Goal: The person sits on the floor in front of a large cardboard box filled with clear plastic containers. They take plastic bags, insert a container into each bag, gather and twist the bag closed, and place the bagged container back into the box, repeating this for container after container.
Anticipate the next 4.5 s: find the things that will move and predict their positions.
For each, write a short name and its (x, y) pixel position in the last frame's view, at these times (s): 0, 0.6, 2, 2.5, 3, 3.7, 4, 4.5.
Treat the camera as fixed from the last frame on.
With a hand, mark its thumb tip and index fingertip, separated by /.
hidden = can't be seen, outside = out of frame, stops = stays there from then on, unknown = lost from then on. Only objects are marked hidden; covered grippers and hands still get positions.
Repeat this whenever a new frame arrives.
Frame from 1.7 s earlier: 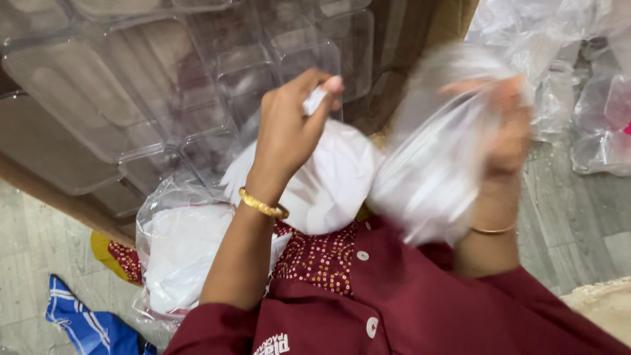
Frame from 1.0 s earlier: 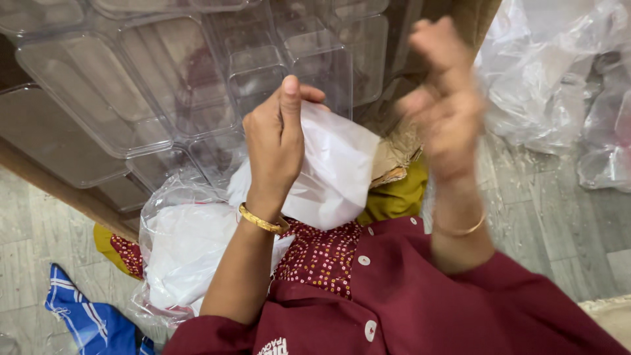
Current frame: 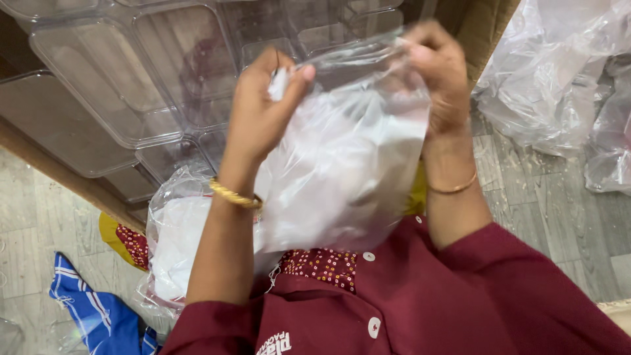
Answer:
bunch of white plastic bags: (311, 163) (323, 203) (290, 168) (300, 182) (307, 176) (318, 180) (304, 179) (308, 198)
thin clear plastic bag: (345, 153) (332, 159) (331, 190) (560, 56) hidden hidden hidden hidden
clear plastic container: (342, 87) (351, 102) (337, 186) (563, 57) hidden hidden hidden hidden
left hand: (306, 73)/(290, 79) (339, 107)/(342, 95) (294, 101)/(286, 80) (273, 95)/(282, 105) (263, 94)/(285, 111) (291, 114)/(293, 121) (284, 116)/(286, 107) (264, 115)/(281, 136)
right hand: (411, 51)/(400, 58) (431, 90)/(426, 88) (368, 91)/(324, 106) outside/(628, 42) unknown

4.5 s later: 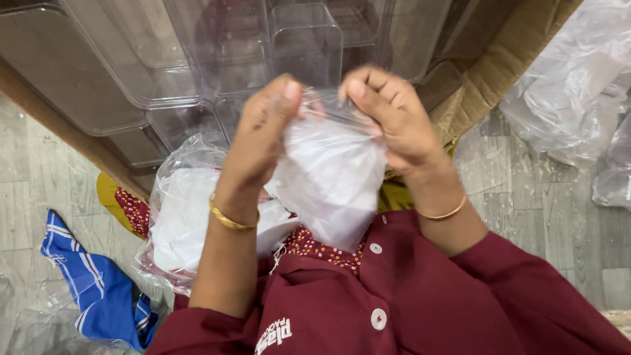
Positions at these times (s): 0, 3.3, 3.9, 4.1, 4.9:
bunch of white plastic bags: (325, 182) (296, 184) (303, 191) (307, 189) (311, 191)
clear plastic lid: hidden (378, 3) (354, 110) (441, 45) (503, 102)
left hand: (290, 87)/(303, 113) (263, 111)/(279, 106) (279, 119)/(281, 105) (292, 122)/(289, 96) (307, 121)/(291, 88)
right hand: (363, 89)/(354, 99) outside (384, 105)/(383, 78) (438, 84)/(430, 58) (498, 131)/(486, 126)

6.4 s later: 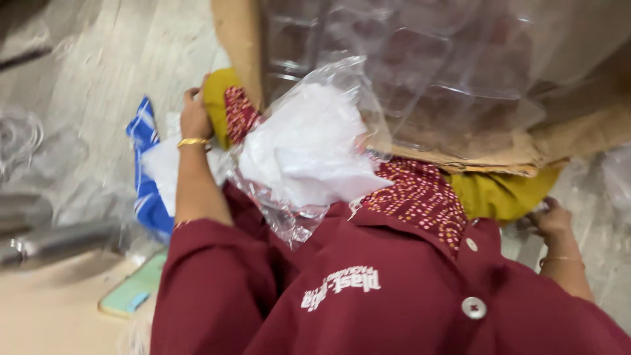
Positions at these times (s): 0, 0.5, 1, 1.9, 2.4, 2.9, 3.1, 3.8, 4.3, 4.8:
bunch of white plastic bags: (168, 170) (178, 175) (166, 187) (191, 207) (160, 197) (155, 178) (166, 177) (239, 211) (311, 188) (287, 169)
clear plastic lid: hidden hidden hidden hidden hidden hidden hidden (484, 91) (475, 102) (466, 129)
clear plastic container: (54, 153) (54, 153) (54, 153) (54, 153) (54, 153) (52, 154) (82, 139) (377, 125) (411, 98) (389, 127)
clear packet of white bags: (306, 148) (306, 148) (306, 148) (305, 149) (303, 151) (293, 154) (293, 151) (366, 144) stops
left hand: (212, 99)/(209, 64) (221, 106)/(202, 80) (219, 125)/(217, 107) (199, 157)/(207, 150) (136, 143)/(124, 130) (91, 133)/(67, 129) (122, 135)/(104, 132) (285, 145)/(285, 104) (376, 156)/(341, 34) (351, 167)/(369, 82)
right hand: (516, 205)/(538, 183) (573, 208)/(569, 208) (550, 112)/(546, 90) (350, 157)/(323, 115) (344, 160)/(328, 104) (342, 162)/(328, 105) (340, 162)/(325, 105) (497, 128)/(469, 43) (453, 152)/(485, 64) (427, 177)/(480, 96)

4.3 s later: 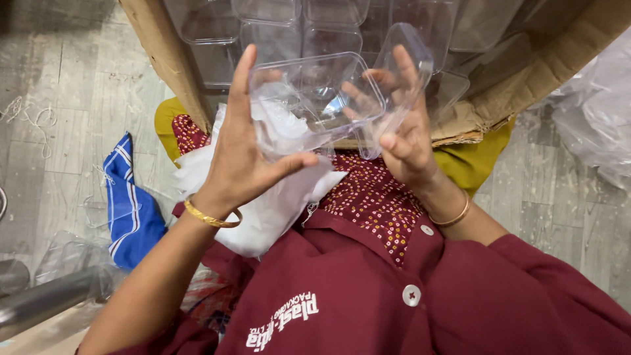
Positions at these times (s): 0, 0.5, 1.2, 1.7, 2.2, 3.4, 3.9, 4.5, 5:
bunch of white plastic bags: (254, 202) (235, 188) (228, 187) (47, 189) hidden (218, 164) (217, 168) stops
clear plastic lid: (396, 91) (397, 117) (339, 134) (369, 114) (386, 103) (339, 134) stops
clear plastic container: (314, 102) (316, 130) (309, 135) hidden hidden hidden hidden hidden hidden
clear plastic container: hidden hidden hidden (43, 86) hidden (306, 130) stops
left hand: (314, 159)/(247, 55) (301, 173)/(293, 91) (307, 172)/(308, 105) (146, 124)/outside unknown
right hand: (385, 141)/(400, 54) (375, 168)/(399, 85) (341, 170)/(337, 104) (363, 158)/(378, 79) (368, 152)/(393, 71) (336, 172)/(339, 103) stops

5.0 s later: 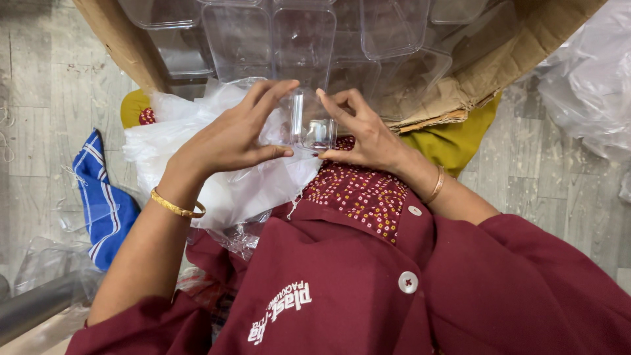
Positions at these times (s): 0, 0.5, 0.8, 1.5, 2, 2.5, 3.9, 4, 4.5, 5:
bunch of white plastic bags: (202, 163) (216, 159) (240, 157) (326, 109) (347, 110) (351, 116) (357, 95) (356, 101) (343, 94) (338, 91)
clear plastic lid: (319, 119) (323, 114) (342, 101) hidden hidden hidden hidden hidden hidden hidden
clear plastic container: (286, 118) (296, 111) (311, 95) hidden hidden hidden (445, 32) (433, 37) (393, 59) (536, 96)
thin clear plastic bag: hidden hidden hidden hidden hidden (381, 92) (440, 115) (429, 113) (392, 64) (536, 96)
left hand: (293, 157)/(293, 82) (318, 141)/(300, 76) (323, 134)/(312, 43) outside (367, 47)/(362, 13) (375, 31)/(374, 34) (434, 15)/(433, 9) (416, 30)/(417, 23) (353, 1)/outside outside
right hand: (323, 160)/(319, 91) (320, 159)/(321, 85) (333, 153)/(355, 58) (432, 30)/outside (383, 65)/(387, 57) (401, 42)/(397, 38) (514, 15)/(496, 16) (496, 14)/(482, 15) outside/(402, 1) (605, 91)/(586, 99)

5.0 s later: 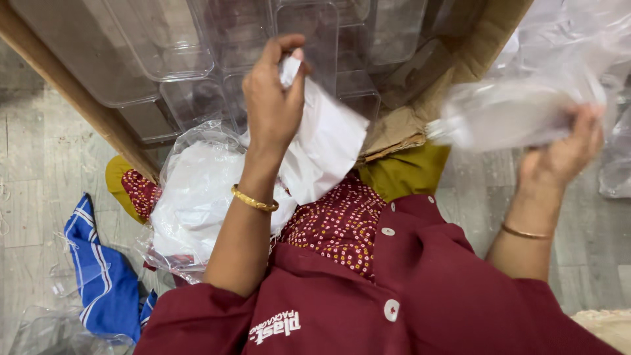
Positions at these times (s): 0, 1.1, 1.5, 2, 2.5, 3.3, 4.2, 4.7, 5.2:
bunch of white plastic bags: (317, 136) (345, 160) (344, 183) (350, 182) (328, 166) (347, 152) (351, 163) (333, 164) (272, 213)
clear plastic container: (518, 113) (554, 109) (554, 109) (554, 109) (554, 109) (554, 109) (554, 109) (554, 109) hidden
thin clear plastic bag: (518, 113) (554, 109) (554, 109) (554, 109) (554, 109) (554, 109) (554, 109) (554, 109) hidden
thin clear plastic bag: hidden (360, 137) (371, 165) (375, 170) (388, 146) (498, 117) hidden hidden hidden
clear plastic container: (355, 116) (355, 116) (355, 116) (386, 97) (385, 61) (495, 120) hidden hidden hidden
clear plastic container: hidden hidden hidden hidden hidden hidden (344, 21) (344, 21) (404, 92)
left hand: (300, 53)/(299, 38) (351, 77)/(343, 88) (336, 90)/(335, 117) (353, 123)/(367, 74) (351, 102)/(371, 79) (347, 32)/(351, 9) (364, 78)/(363, 65) (302, 96)/(306, 28) (278, 140)/(273, 118)
right hand: (585, 103)/(568, 111) (379, 92)/(375, 88) (441, 118)/(433, 133) (432, 119)/(415, 89) (439, 67)/(441, 53) (598, 124)/(578, 64) (373, 88)/(372, 81) (341, 50)/outside (415, 64)/(399, 30)

